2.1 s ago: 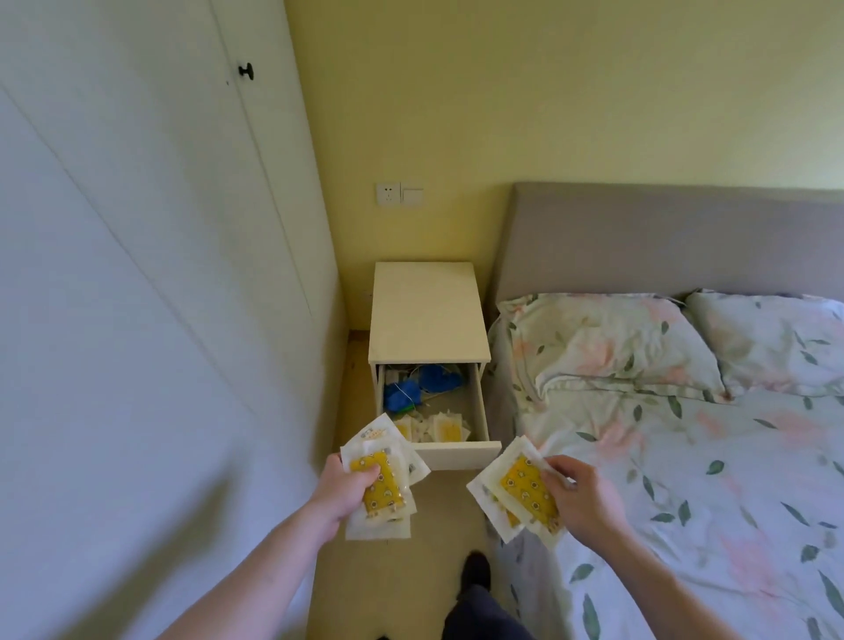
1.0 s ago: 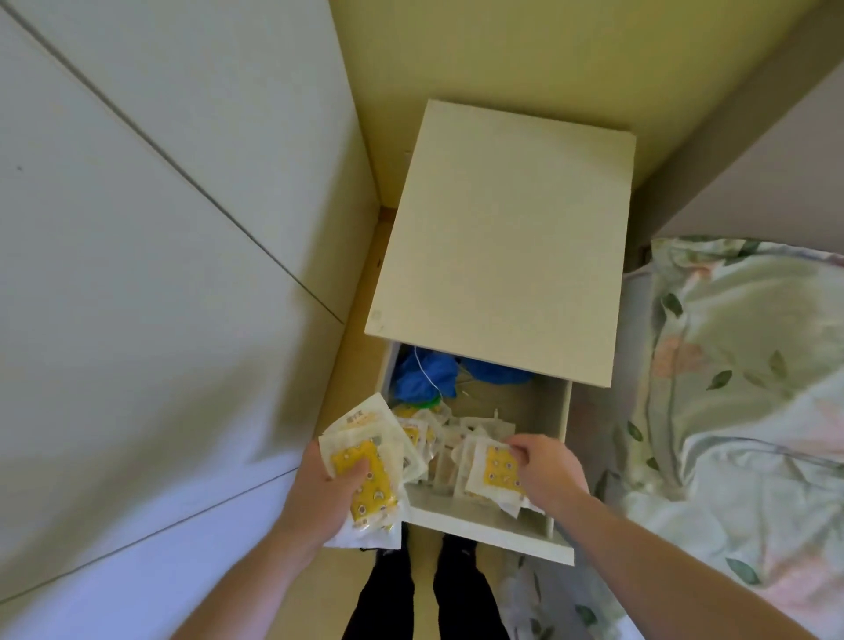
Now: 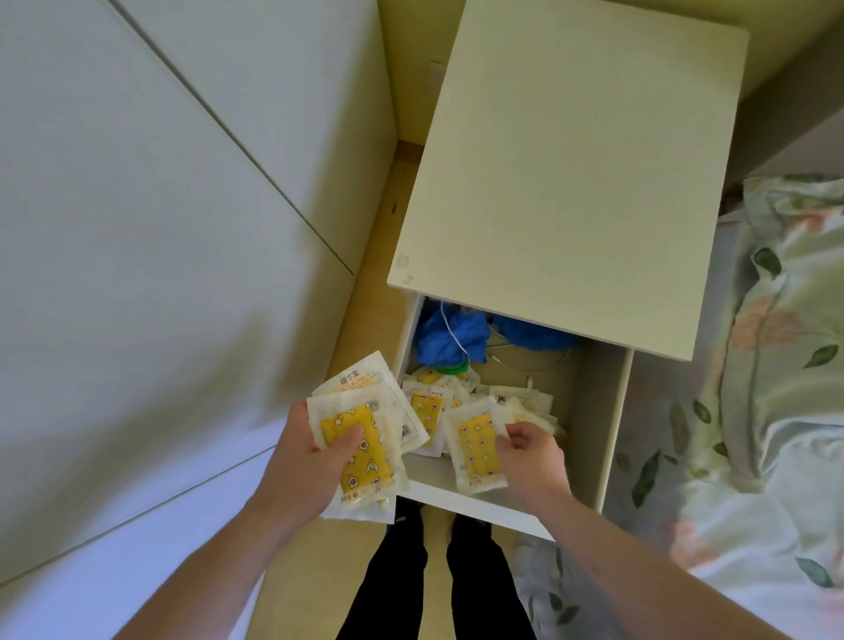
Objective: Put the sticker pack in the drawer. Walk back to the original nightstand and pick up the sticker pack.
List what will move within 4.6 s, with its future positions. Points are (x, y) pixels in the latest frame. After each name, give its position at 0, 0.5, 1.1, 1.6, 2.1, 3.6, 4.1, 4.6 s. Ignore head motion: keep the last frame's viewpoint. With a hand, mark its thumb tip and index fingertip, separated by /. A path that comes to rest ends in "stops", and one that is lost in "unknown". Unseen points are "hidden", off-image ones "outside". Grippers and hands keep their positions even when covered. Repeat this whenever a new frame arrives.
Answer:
bunch of yellow sticker packs: (363, 443) (387, 460) (459, 465) (442, 442) (464, 415) (524, 464) hidden hidden
bunch of yellow sticker packs: (480, 443) (523, 433) hidden hidden hidden hidden hidden hidden
left hand: (362, 422)/(340, 397) (387, 439)/(375, 415) (465, 441)/(445, 393) (446, 419)/(435, 384) (462, 395)/(461, 388) (529, 487)/(540, 427) unknown
right hand: (500, 436)/(494, 430) (466, 430)/(458, 421) (520, 446)/(514, 443) (542, 464)/(562, 442) (528, 436)/(522, 426) (704, 574)/(725, 477) unknown

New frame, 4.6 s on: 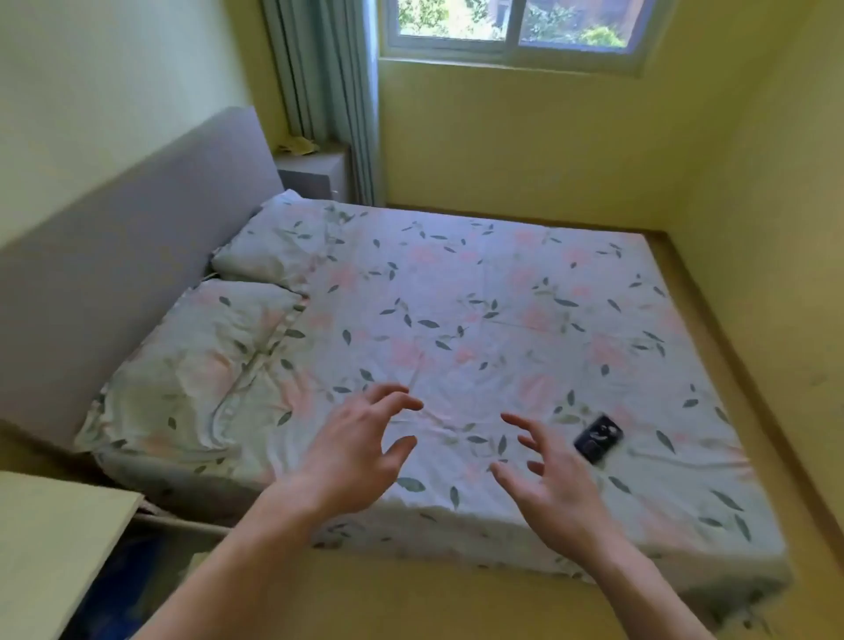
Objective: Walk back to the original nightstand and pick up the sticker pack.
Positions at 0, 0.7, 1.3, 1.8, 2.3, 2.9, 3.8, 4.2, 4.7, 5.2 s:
left hand: (410, 433)/(417, 400) outside outside outside outside outside (721, 80)/(714, 74) (669, 75)/(662, 70) (593, 79)/(586, 76) (519, 55)/(512, 52)
right hand: (487, 462)/(495, 414) outside outside outside outside outside (745, 79)/(737, 70) (683, 64)/(675, 56) (599, 58)/(587, 53) (524, 56)/(515, 51)

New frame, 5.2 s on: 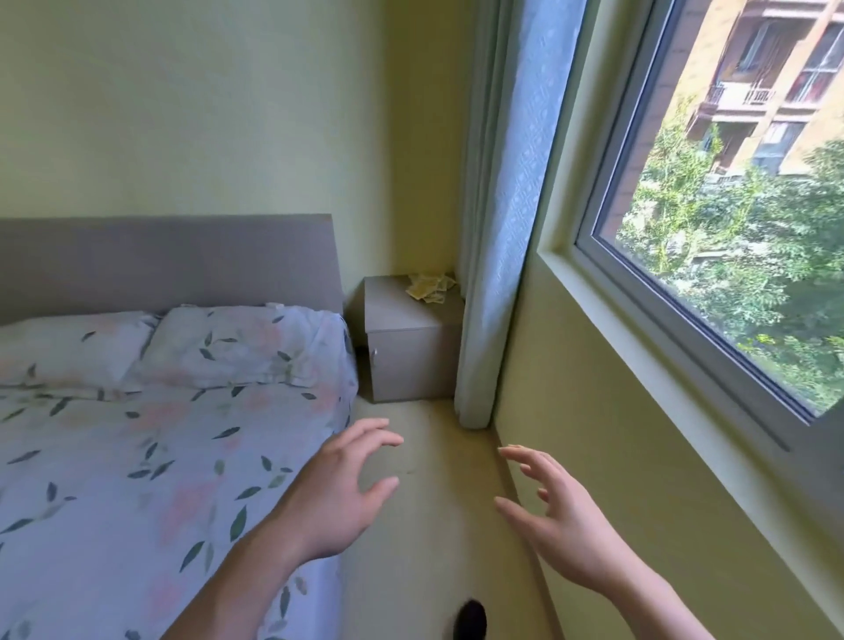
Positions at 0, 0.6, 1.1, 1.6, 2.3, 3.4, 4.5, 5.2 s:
bunch of yellow sticker packs: hidden hidden (427, 282) (427, 282) (422, 284) (439, 285) (457, 290) (441, 277)
bunch of yellow sticker packs: hidden hidden (417, 291) (417, 291) (417, 291) (414, 290) (430, 287) (404, 270)
left hand: (395, 480)/(402, 447) (377, 286)/(377, 273) (373, 240)/(374, 233) (386, 236)/(386, 231) (395, 280)/(397, 278) (417, 291)/(408, 283) (433, 277)/(435, 280) (399, 267)/(400, 270)
right hand: (498, 507)/(501, 458) (421, 287)/(418, 270) (417, 249)/(417, 241) (425, 243)/(425, 237) (424, 287)/(425, 285) (435, 282)/(436, 282) (456, 286)/(458, 287) (440, 269)/(445, 273)

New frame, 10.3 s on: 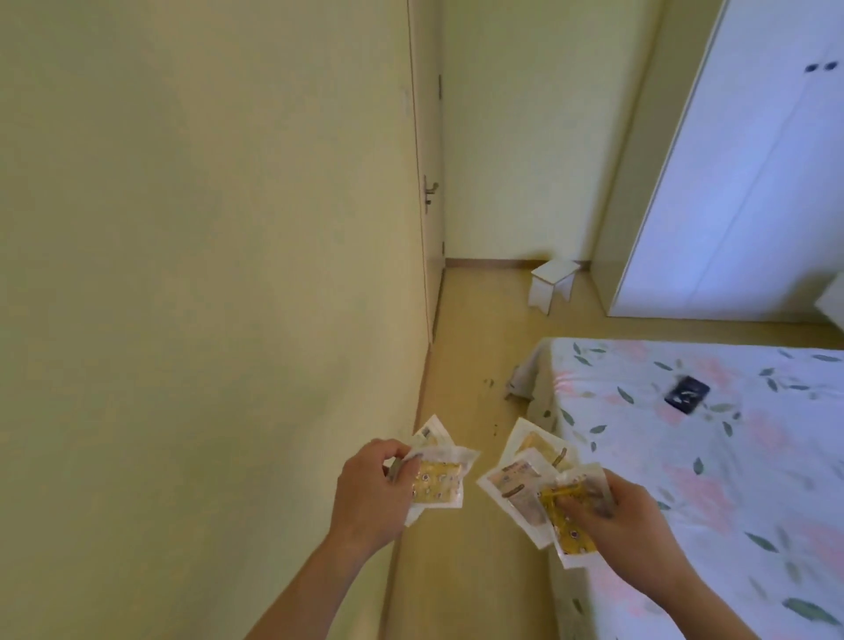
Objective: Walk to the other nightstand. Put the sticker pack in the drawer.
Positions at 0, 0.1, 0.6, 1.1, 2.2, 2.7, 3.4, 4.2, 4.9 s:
bunch of yellow sticker packs: (546, 492) (565, 451) (561, 300) (558, 221) (653, 171) (710, 163) outside outside outside
bunch of yellow sticker packs: (434, 475) (458, 428) (488, 279) (505, 206) (613, 148) (681, 148) (816, 161) outside outside
left hand: (414, 460)/(414, 460) (441, 412)/(441, 409) (475, 272)/(476, 274) (498, 204)/(500, 204) (608, 150)/(608, 151) (679, 149)/(675, 151) (813, 161)/(810, 162) outside outside
right hand: (560, 502)/(560, 495) (579, 460)/(580, 453) (569, 295)/(570, 292) (561, 218)/(562, 216) (653, 168)/(652, 168) (705, 163)/(707, 160) outside outside outside

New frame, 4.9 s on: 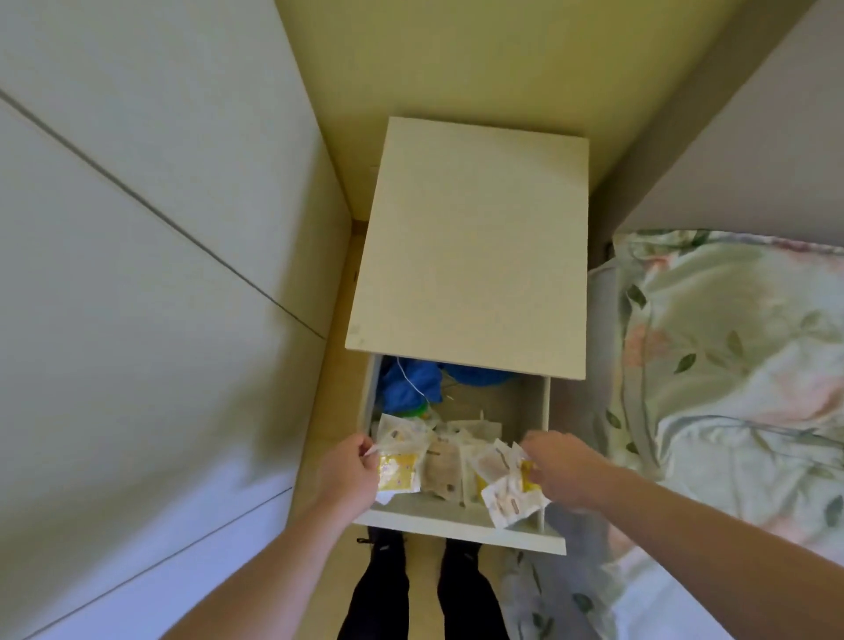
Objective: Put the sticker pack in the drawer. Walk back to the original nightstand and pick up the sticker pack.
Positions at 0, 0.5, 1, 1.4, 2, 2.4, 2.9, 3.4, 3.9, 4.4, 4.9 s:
bunch of yellow sticker packs: (512, 482) (496, 503) (495, 471) (500, 466) (481, 474) (481, 477) (481, 484) (485, 480) (485, 480) hidden hidden
bunch of yellow sticker packs: (398, 461) (401, 460) (403, 460) (411, 455) (413, 462) (417, 464) (399, 466) (404, 466) hidden hidden hidden
left hand: (372, 449)/(376, 462) (383, 453)/(385, 443) (388, 460)/(386, 449) (391, 444)/(398, 432) (391, 450)/(407, 428) (396, 452)/(401, 447) (380, 452)/(381, 446) (377, 448)/(389, 420) (496, 626)/(503, 550) unknown
right hand: (532, 471)/(527, 470) (504, 474)/(491, 473) (509, 461)/(506, 449) (506, 455)/(500, 445) (513, 475)/(504, 472) (514, 484)/(505, 465) (513, 482)/(502, 463) (513, 512)/(502, 454) outside/(623, 584) unknown

